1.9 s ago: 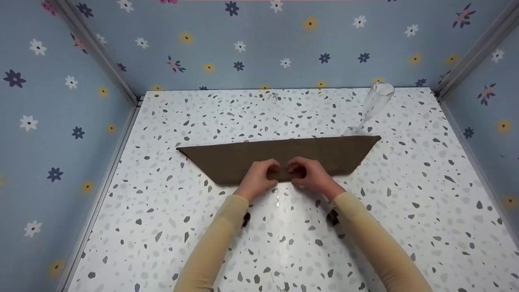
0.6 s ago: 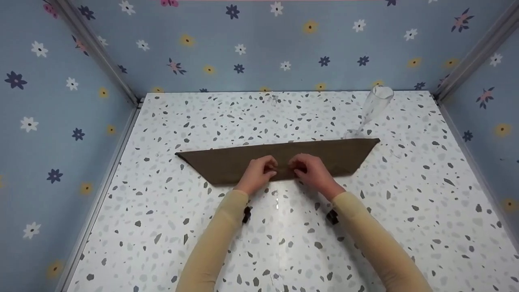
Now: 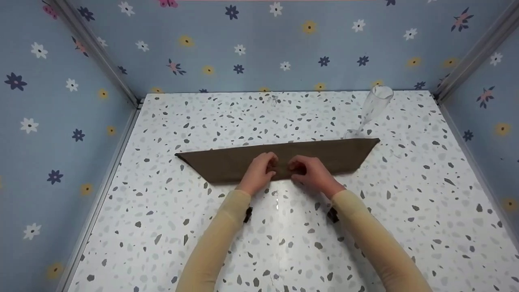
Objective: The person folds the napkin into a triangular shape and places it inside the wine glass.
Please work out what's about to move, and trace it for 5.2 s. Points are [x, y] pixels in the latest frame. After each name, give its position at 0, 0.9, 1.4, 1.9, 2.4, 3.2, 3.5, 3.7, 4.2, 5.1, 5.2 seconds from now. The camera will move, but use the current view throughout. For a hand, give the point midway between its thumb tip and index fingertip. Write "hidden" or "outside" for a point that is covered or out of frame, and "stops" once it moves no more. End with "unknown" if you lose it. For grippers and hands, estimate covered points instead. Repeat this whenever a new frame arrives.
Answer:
right hand: [284, 167] [284, 162] [285, 158] [285, 165] [284, 165] [284, 160] [286, 159] [288, 158] [290, 161] [294, 167] [294, 167]

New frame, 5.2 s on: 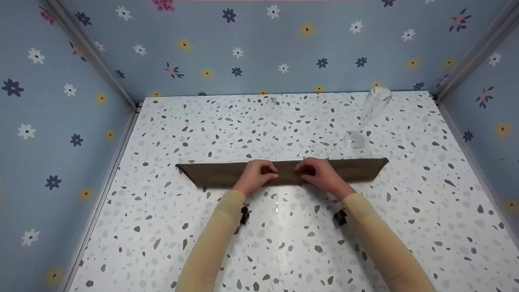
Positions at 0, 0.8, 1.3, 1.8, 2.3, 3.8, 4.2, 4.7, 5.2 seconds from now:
left hand: [272, 170] [276, 169] [276, 170] [275, 166] [274, 162] [273, 159] [272, 159] [280, 157] [281, 160]
right hand: [293, 170] [291, 171] [291, 166] [294, 164] [291, 165] [294, 156] [292, 162] stops

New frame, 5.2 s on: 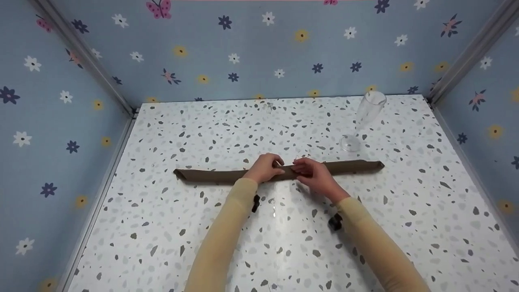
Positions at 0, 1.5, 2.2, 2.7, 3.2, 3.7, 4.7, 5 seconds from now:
brown cloth napkin: [288, 172] [294, 167] [293, 158] [289, 162] [289, 158] [289, 157] [292, 161] [293, 161]
left hand: [278, 164] [288, 158] [287, 144] [286, 141] [283, 129] [281, 122] [284, 126] [285, 127]
right hand: [290, 167] [298, 165] [298, 152] [303, 139] [301, 126] [298, 131] stops

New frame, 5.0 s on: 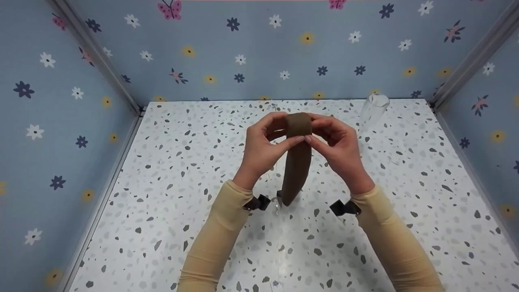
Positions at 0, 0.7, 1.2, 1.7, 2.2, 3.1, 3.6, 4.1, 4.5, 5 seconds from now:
brown cloth napkin: [298, 158] [293, 153] [292, 155] [290, 155] [296, 163] [300, 162] [297, 173] [294, 168] [299, 170] [299, 171]
left hand: [290, 124] [284, 117] [282, 118] [282, 120] [286, 123] [290, 127] [291, 134] [291, 130] [293, 139] [295, 140]
right hand: [302, 129] [291, 147] [292, 154] [292, 156] [299, 141] [300, 128] [302, 128] [296, 128] [299, 130] [303, 129]

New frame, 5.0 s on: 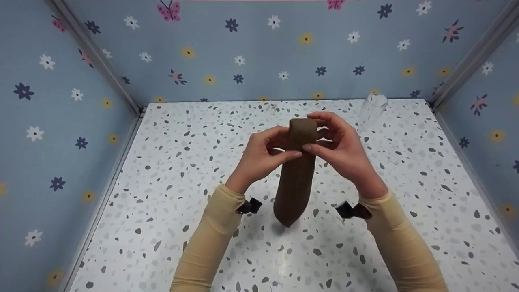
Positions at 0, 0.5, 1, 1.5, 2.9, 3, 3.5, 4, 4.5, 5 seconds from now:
brown cloth napkin: [297, 171] [296, 171] [297, 171] [298, 164] [302, 153] [302, 152] [296, 152] [292, 158] [291, 155] [288, 147]
left hand: [293, 141] [293, 141] [294, 149] [291, 166] [281, 150] [280, 147] [276, 141] stops
right hand: [300, 129] [299, 130] [298, 132] [301, 131] [308, 133] [307, 134] [296, 150] [289, 166] [291, 165] [295, 164]

